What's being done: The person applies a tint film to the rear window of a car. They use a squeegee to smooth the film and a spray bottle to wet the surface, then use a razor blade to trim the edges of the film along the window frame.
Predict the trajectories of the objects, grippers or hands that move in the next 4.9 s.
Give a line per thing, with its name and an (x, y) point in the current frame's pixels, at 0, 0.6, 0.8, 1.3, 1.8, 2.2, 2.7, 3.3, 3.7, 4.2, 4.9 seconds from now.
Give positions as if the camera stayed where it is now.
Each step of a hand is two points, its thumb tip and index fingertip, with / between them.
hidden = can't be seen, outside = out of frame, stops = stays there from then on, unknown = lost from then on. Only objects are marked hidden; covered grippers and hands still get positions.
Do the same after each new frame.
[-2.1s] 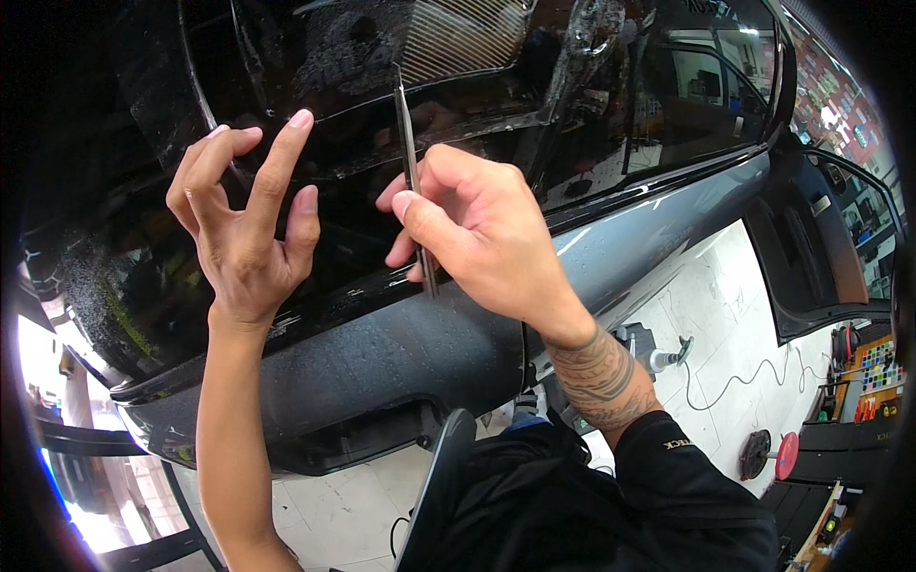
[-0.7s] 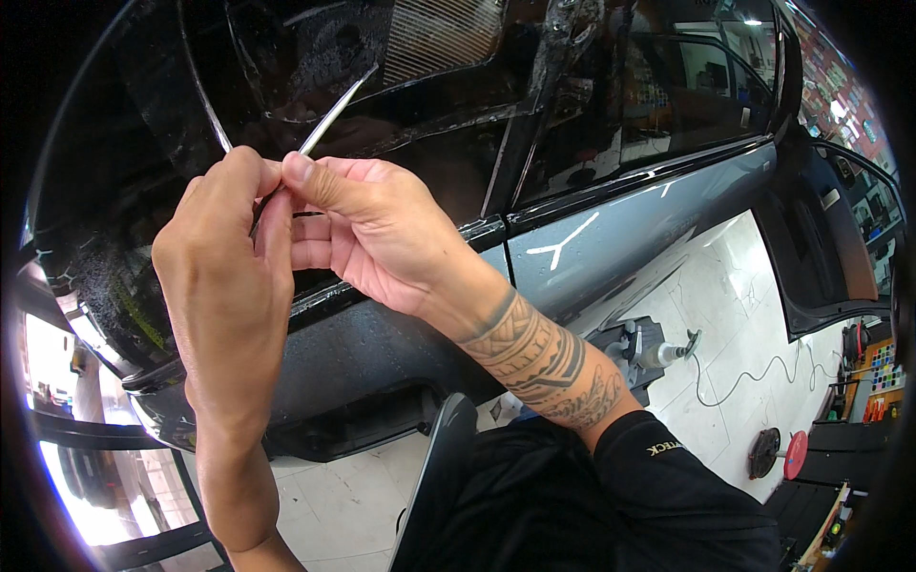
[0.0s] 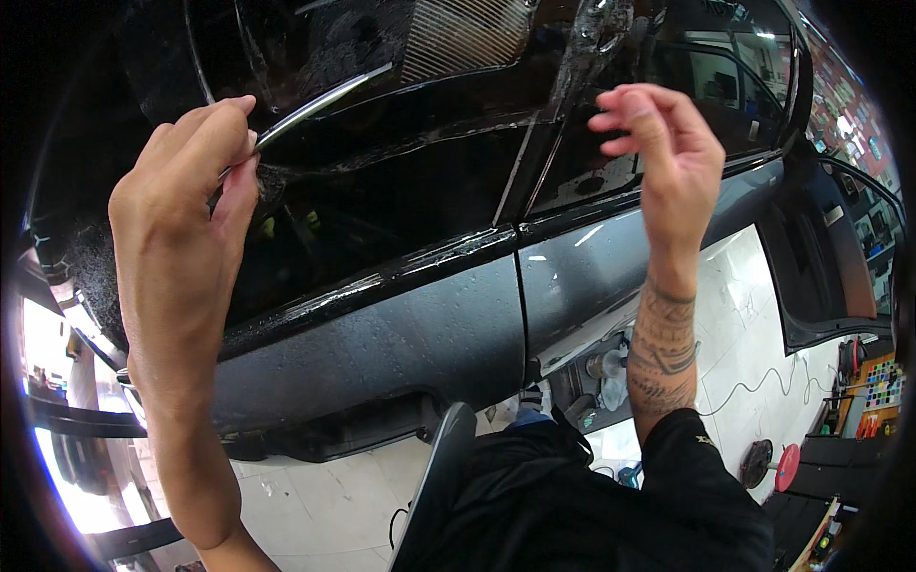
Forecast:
slim silver utility knife: (295, 119) (290, 113) (278, 121) (267, 131) (249, 142) (237, 149) (230, 151) (228, 149) (226, 148) (225, 149) (211, 166)
left hand: (237, 157)/(255, 115) (234, 144)/(234, 139) (230, 153)/(230, 147) (218, 159)/(217, 164) (202, 170)/(205, 169) (193, 181)/(202, 160) (188, 177)/(202, 142) (181, 180)/(203, 134) (176, 180)/(201, 132) (177, 178)/(197, 137) (172, 184)/(195, 133)
right hand: (630, 95)/(617, 87) (652, 69)/(655, 72) (651, 71)/(654, 77) unknown

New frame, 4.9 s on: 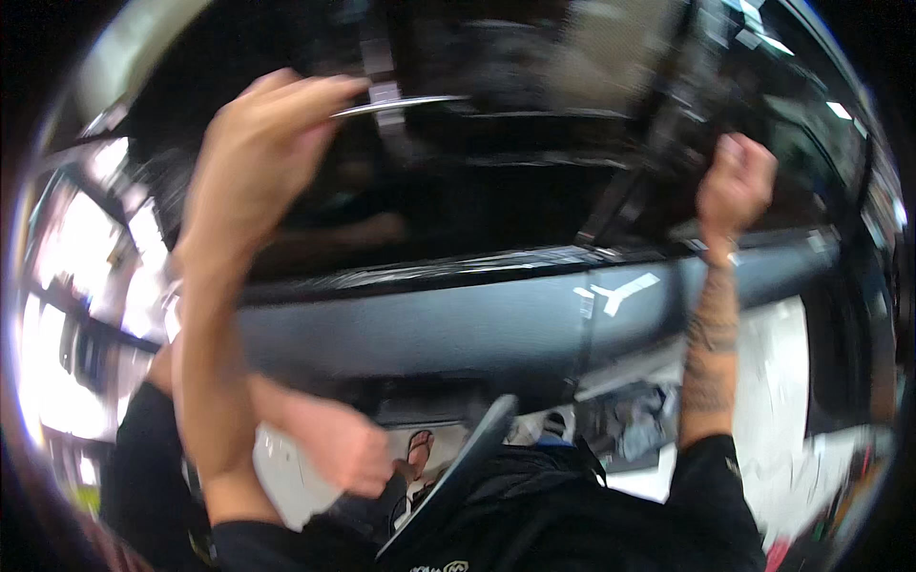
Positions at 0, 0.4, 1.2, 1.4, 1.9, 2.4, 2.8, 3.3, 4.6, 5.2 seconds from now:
slim silver utility knife: (369, 107) (323, 108) (400, 129) (406, 151) (396, 146) (412, 151) (416, 152) (417, 150) (428, 158) (428, 155)
left hand: (323, 110)/(364, 73) (303, 134)/(307, 109) (403, 170)/(384, 176) (406, 183)/(391, 190) (391, 172)/(379, 177) (399, 181)/(390, 186) (399, 183)/(393, 184) (398, 181)/(394, 179) (408, 185)/(409, 158) (402, 185)/(402, 163)
right hand: (734, 138)/(735, 137) (739, 143)/(739, 140) (684, 276)/(689, 256) (662, 275)/(662, 259) (662, 278)/(660, 261) (662, 279)/(661, 265) stops

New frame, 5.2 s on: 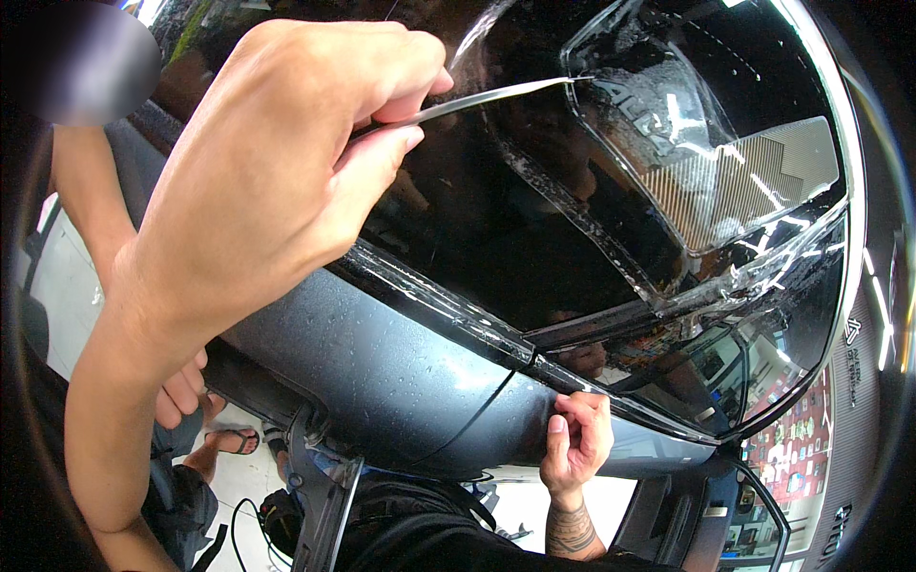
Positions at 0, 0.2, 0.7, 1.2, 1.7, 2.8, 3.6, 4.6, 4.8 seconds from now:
slim silver utility knife: (449, 107) (448, 108) (448, 107) (422, 99) outside hidden hidden hidden (122, 546)
left hand: (384, 115)/(412, 90) (392, 122)/(369, 120) (390, 120)/(412, 97) (348, 149)/(337, 140) outside unknown
right hand: (553, 415)/(561, 400) (554, 415)/(561, 400) (554, 415)/(561, 399) (542, 418)/(554, 401) (594, 418)/(590, 407) (619, 101)/(620, 75) (607, 99)/(613, 91) (614, 114)/(611, 103) (601, 95)/(611, 91)

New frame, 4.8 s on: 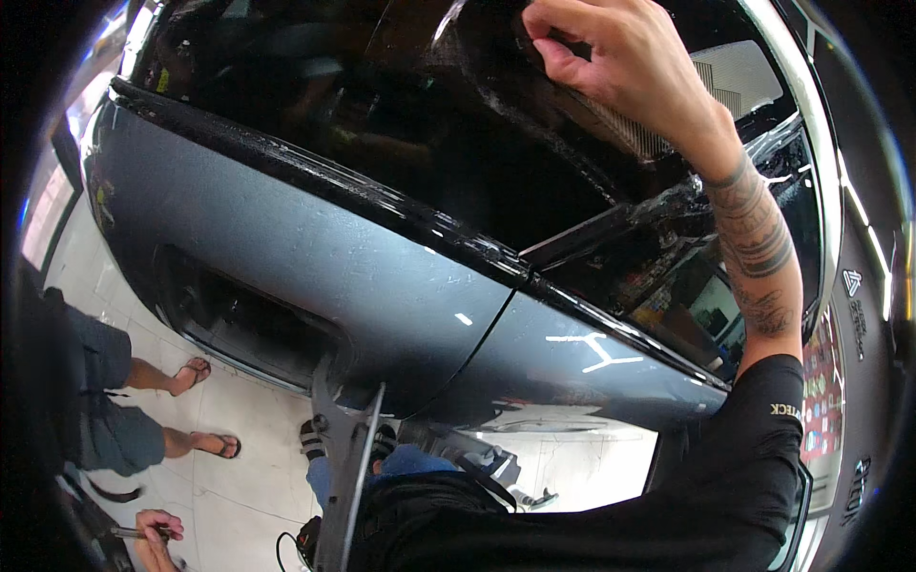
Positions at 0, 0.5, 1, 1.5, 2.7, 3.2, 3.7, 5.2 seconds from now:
slim silver utility knife: (140, 533) (202, 551) (200, 545) (202, 541) (207, 545) (208, 548) (208, 550) (203, 545)
left hand: (148, 526)/(170, 522) (204, 542)/(224, 534) (207, 540)/(227, 531) (210, 537)/(230, 527) (211, 534)/(234, 536) (210, 539)/(233, 540) (210, 541)/(233, 541) (204, 535)/(228, 536)
right hand: (550, 39)/(556, 34) (549, 42)/(550, 30) (570, 50)/(564, 35) (589, 44)/(542, 37) (545, 35)/(554, 22) (545, 37)/(555, 24) (547, 34)/(554, 20) (537, 35)/(549, 26)

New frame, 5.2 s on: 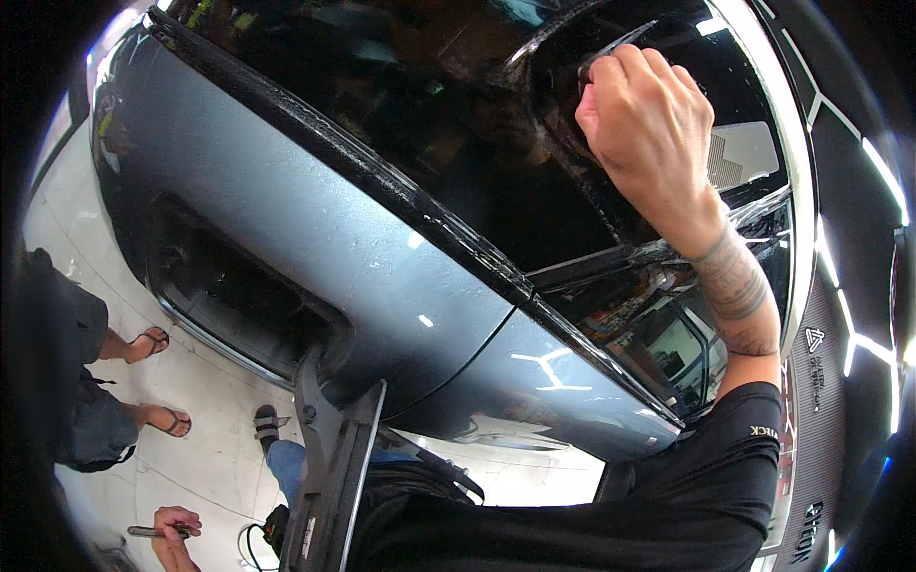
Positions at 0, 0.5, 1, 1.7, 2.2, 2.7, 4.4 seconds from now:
slim silver utility knife: (159, 532) (140, 530) (682, 279) (678, 386) (674, 389) stops
left hand: (162, 521)/(185, 524) (151, 523)/(177, 513) (666, 237)/(653, 193) (570, 66)/(599, 71) (577, 66)/(596, 68) (567, 57)/(588, 55) (584, 78)/(614, 78)
right hand: (593, 85)/(605, 79) (619, 78)/(629, 77) (663, 334)/(639, 311) (666, 390)/(660, 377) stops

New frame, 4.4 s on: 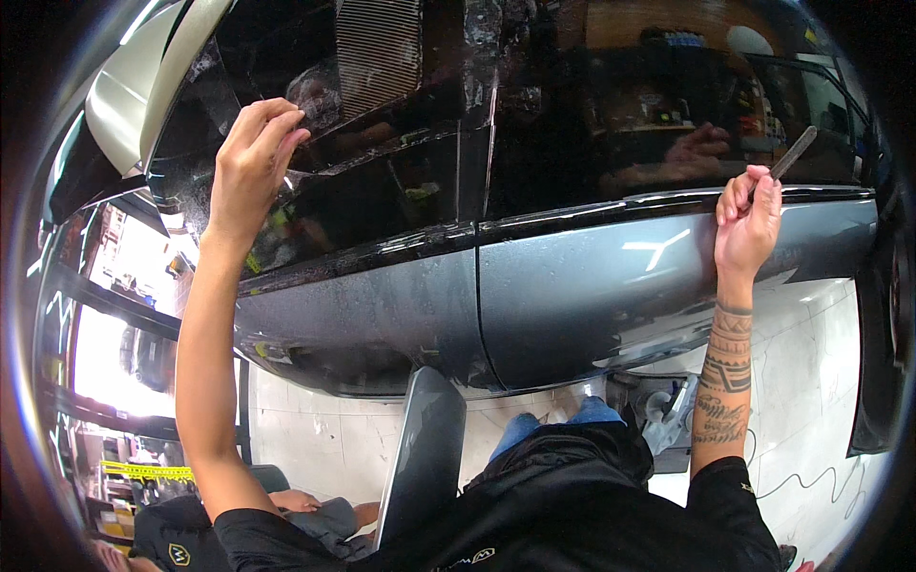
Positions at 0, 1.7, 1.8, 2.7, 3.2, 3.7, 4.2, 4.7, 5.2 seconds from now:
left hand: (300, 130)/(296, 110) (290, 141)/(292, 121) (289, 143)/(293, 123) (282, 128)/(280, 119) (294, 151)/(301, 124) (294, 155)/(300, 117) (291, 146)/(294, 120) (301, 154)/(301, 132) (302, 151)/(307, 115)

